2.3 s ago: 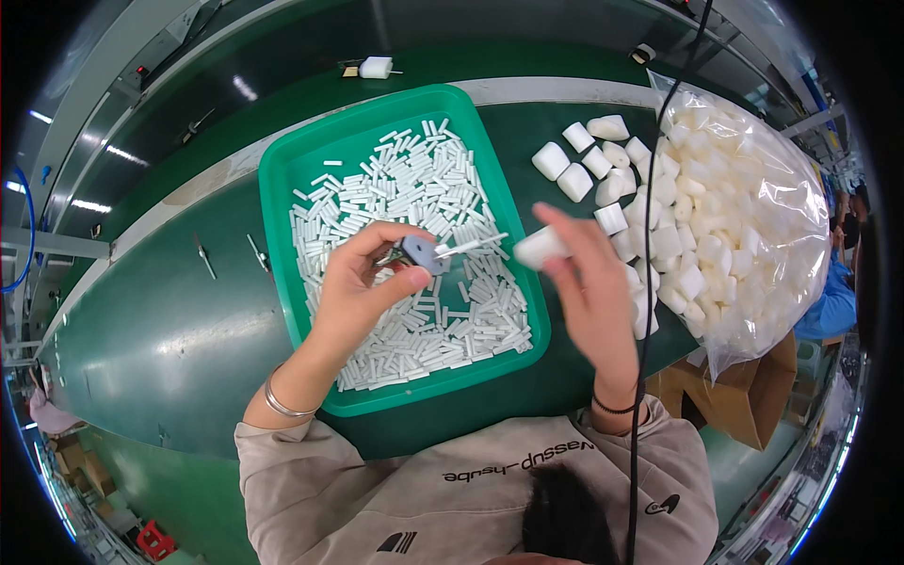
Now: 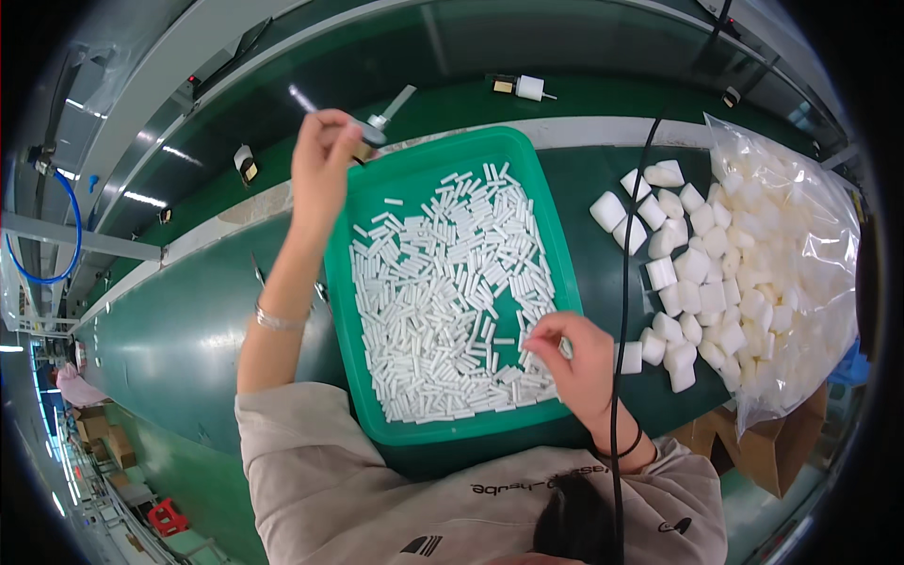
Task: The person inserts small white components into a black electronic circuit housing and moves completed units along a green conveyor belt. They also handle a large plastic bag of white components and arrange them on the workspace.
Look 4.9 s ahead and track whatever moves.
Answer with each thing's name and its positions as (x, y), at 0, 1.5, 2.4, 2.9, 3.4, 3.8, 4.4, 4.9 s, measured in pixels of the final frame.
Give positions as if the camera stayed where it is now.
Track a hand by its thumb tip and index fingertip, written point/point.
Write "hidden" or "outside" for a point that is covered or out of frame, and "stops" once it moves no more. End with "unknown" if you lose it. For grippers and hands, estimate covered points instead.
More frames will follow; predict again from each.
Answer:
black circuit housing: (364, 134) (487, 353) (484, 330) (477, 336) (478, 334) (482, 349) (475, 330) (469, 347)
white foam sleeve: (629, 357) (629, 357) (622, 327) (536, 328) (563, 336) (540, 359) (534, 339) (520, 349)
small white tube: hidden (523, 364) (505, 314) (516, 332) (519, 336) hidden hidden hidden
left hand: (359, 129)/(352, 124) (513, 378)/(516, 339) (485, 336)/(483, 302) (499, 355)/(495, 314) (497, 358)/(492, 319) (508, 377)/(494, 308) (502, 360)/(497, 293) (498, 361)/(507, 333)
right hand: (527, 352)/(539, 338) (531, 371)/(537, 359) (611, 340)/(630, 305) (540, 346)/(545, 305) (553, 358)/(573, 325) (520, 379)/(557, 347) (540, 366)/(563, 349) (532, 360)/(555, 311)

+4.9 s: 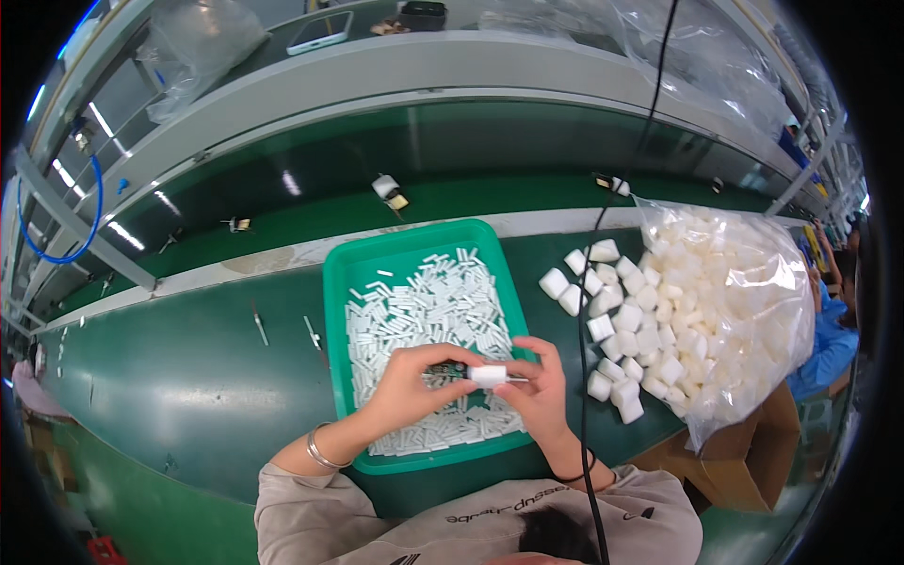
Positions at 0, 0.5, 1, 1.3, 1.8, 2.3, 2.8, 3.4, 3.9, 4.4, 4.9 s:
black circuit housing: (449, 371) (274, 209) (318, 206) stops
black circuit housing: (239, 225) (251, 223) (261, 222) (241, 214) (437, 321) (437, 324) (471, 352) (467, 347) (445, 323) stops
white foam sleeve: (489, 376) (280, 194) (325, 191) stops
small white tube: hidden hidden hidden hidden (499, 370) (505, 368) (501, 369) (492, 374) (474, 329) stops
left hand: (471, 386)/(478, 363) (267, 211)/(258, 211) (251, 229)/(260, 209) (255, 218)/(242, 206) (456, 348)/(443, 312) (456, 350)/(439, 313) (487, 385)/(488, 351) (479, 375)/(472, 346) (460, 338)/(453, 317) (461, 339)/(455, 319) (458, 345)/(452, 322)
right hand: (498, 389)/(515, 350) (476, 406)/(471, 372) (475, 407)/(478, 385) (468, 416)/(474, 402) (502, 380)/(499, 367) (510, 376)/(507, 365) (509, 376)/(509, 365) (496, 392)/(506, 367) (569, 296)/(555, 275) (580, 310)/(569, 288) (557, 315)/(567, 296)

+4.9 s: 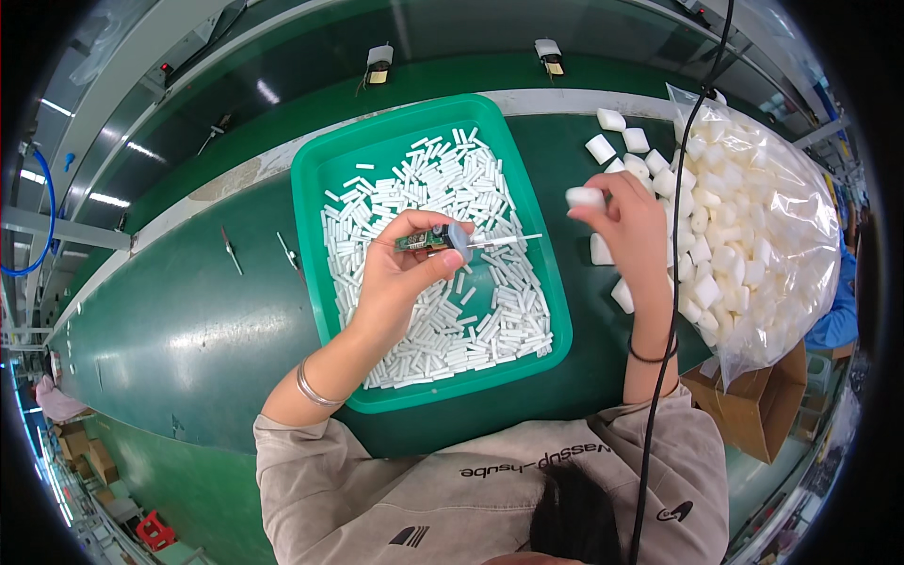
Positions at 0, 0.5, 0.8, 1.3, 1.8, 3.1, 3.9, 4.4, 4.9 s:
black circuit housing: (435, 240) (459, 257) (472, 274) (462, 285) (198, 165) (285, 117) stops
black circuit housing: (219, 127) (219, 127) (219, 127) (219, 127) (219, 127) (433, 227) (466, 280) (463, 259) (452, 257)
white foam sleeve: (585, 199) (528, 268) (524, 279) (518, 287) (207, 148) (301, 101) stops
small white tube: (480, 240) (494, 264) hidden hidden hidden hidden hidden hidden hidden
small white tube: hidden hidden hidden hidden hidden (515, 277) (509, 288) (498, 270) (498, 263)
left hand: (460, 258)/(451, 227) (473, 291)/(461, 248) (487, 312)/(480, 270) (489, 316)/(497, 275) (200, 151)/(180, 171) (448, 266)/(443, 222) (501, 316)/(490, 274) (479, 288)/(471, 255) (482, 282)/(464, 241)
right hand: (581, 217)/(594, 195) (521, 287)/(530, 253) (519, 309)/(541, 266) (504, 317)/(541, 270) (487, 341)/(482, 293) (524, 292)/(521, 277) (523, 293)/(529, 279) (595, 260)/(593, 212) (594, 263)/(597, 235)

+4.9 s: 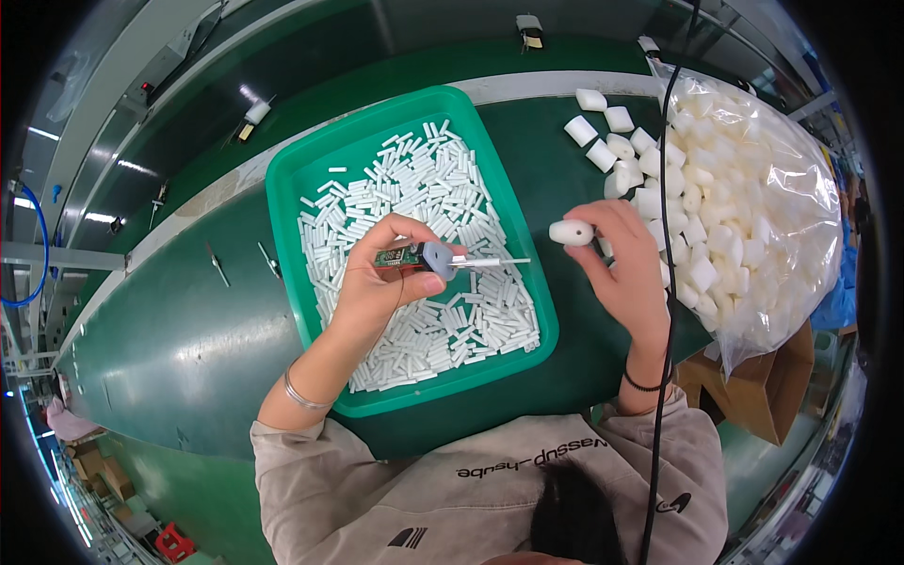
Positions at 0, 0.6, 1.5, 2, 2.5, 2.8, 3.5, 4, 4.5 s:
black circuit housing: (415, 258) (435, 293) (441, 293) (181, 194) (170, 190) stops
black circuit housing: (160, 195) (160, 195) (160, 195) (160, 195) (160, 195) (160, 195) (160, 195) (160, 195) (234, 116)
white foam sleeve: (571, 232) (501, 299) (500, 294) (183, 174) (174, 170) stops
left hand: (447, 281)/(430, 240) (472, 325)/(455, 277) (470, 320)/(467, 275) (186, 179)/(180, 190) (147, 236)/(127, 156) (362, 409)/(348, 314) (337, 438)/(332, 372) (57, 264)/(54, 235) (259, 123)/(242, 125)
right hand: (574, 251)/(575, 222) (488, 324)/(520, 266) (500, 320)/(530, 292) (461, 346)/(456, 306) (464, 355)/(460, 339) (459, 347)/(456, 337) (456, 340)/(456, 330) (469, 354)/(462, 329) (483, 342)/(475, 327)

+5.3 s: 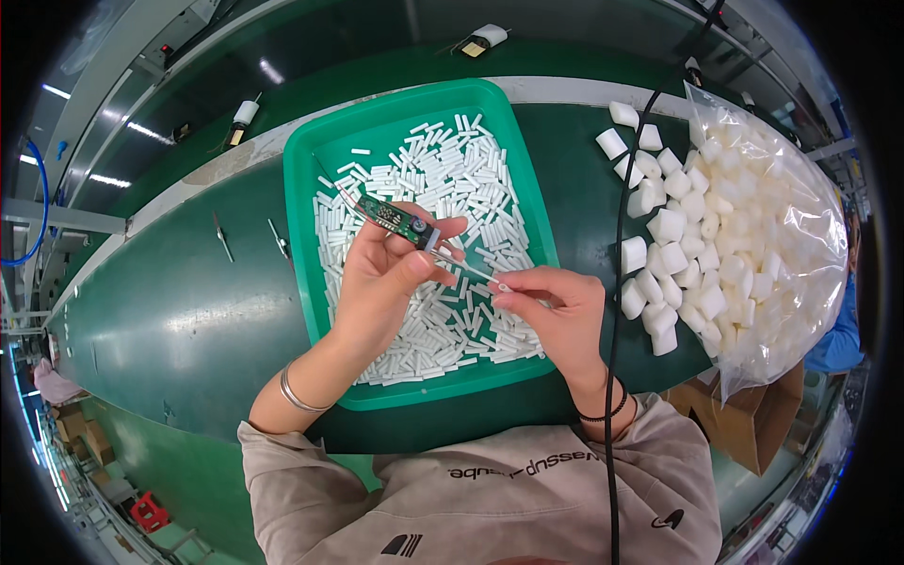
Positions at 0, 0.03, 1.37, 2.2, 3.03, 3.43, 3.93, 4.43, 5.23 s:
black circuit housing: (398, 222) (401, 224) (437, 252) (431, 281) (452, 308) (452, 307) (192, 135) (211, 122) (211, 122)
black circuit housing: (181, 133) (181, 133) (181, 133) (181, 133) (181, 133) (181, 133) (181, 133) (275, 37) (418, 168)
white foam sleeve: (633, 254) (633, 254) (626, 256) (518, 287) (522, 309) (516, 310) (202, 114) (224, 103) (224, 103)
small white tube: (499, 285) (500, 287) (482, 263) (482, 278) hidden hidden hidden hidden hidden
left hand: (422, 252)/(425, 214) (424, 256)/(425, 215) (454, 273)/(458, 248) (458, 308)/(453, 259) (484, 331)/(485, 288) (486, 327)/(492, 290) (202, 131)/(186, 145) (269, 88)/(277, 57) (415, 182)/(438, 160)
right hand: (502, 297)/(502, 276) (501, 298)/(501, 278) (651, 259)/(638, 228) (510, 309)/(521, 267) (513, 326)/(550, 289) (491, 340)/(540, 302) (477, 336)/(476, 284) (484, 330)/(483, 308) (513, 290)/(510, 262)

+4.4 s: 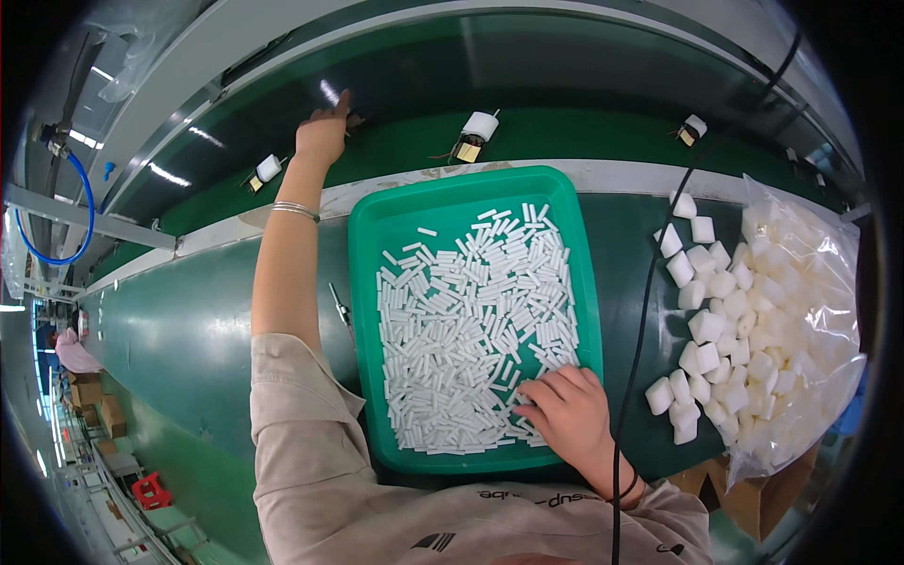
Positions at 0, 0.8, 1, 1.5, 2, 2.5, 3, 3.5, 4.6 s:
black circuit housing: (350, 121) (529, 357) (526, 361) (526, 374) (531, 407) (542, 397) (528, 389) (509, 392) (524, 423)
white foam sleeve: (660, 395) (660, 395) (660, 395) (660, 395) (660, 395) (662, 398) (636, 385) (562, 400) (573, 444)
small white tube: hidden (557, 370) (567, 384) (564, 391) (561, 404) (556, 387) (549, 365) (548, 376) hidden
left hand: (334, 133)/(343, 100) (488, 303)/(508, 269) (516, 349)/(523, 312) (529, 377)/(531, 330) (545, 424)/(552, 379) (538, 400)/(546, 364) (530, 384)/(532, 342) (528, 403)/(531, 357) (542, 418)/(556, 389)
right hand: (526, 412)/(529, 395) (558, 388)/(560, 364) (564, 394)/(567, 377) (564, 401)/(569, 386) (562, 415)/(576, 404) (653, 402)/(680, 382) (633, 397)/(642, 370) (555, 407)/(574, 369) (549, 421)/(608, 388)

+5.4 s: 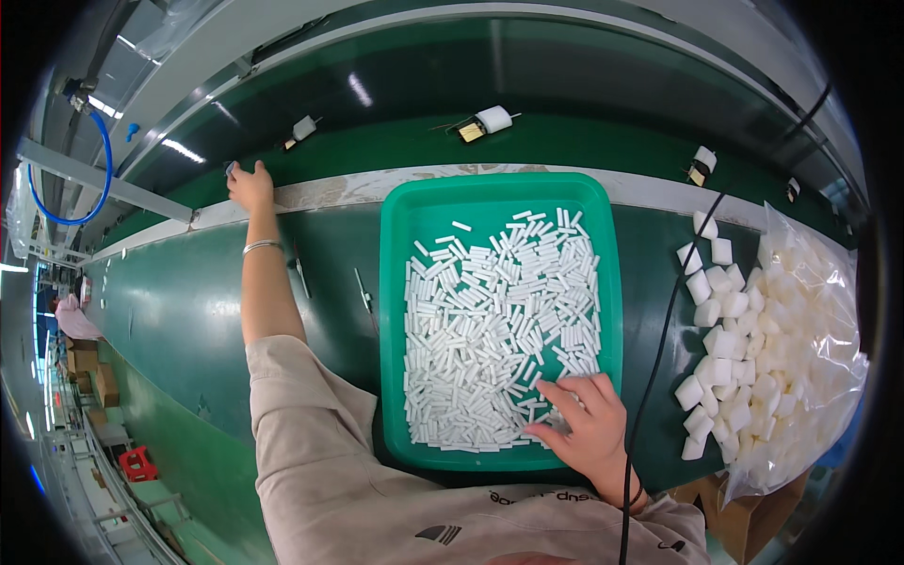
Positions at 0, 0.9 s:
black circuit housing: (233, 169) (246, 154)
left hand: (259, 162)/(232, 163) (254, 148)/(244, 142)

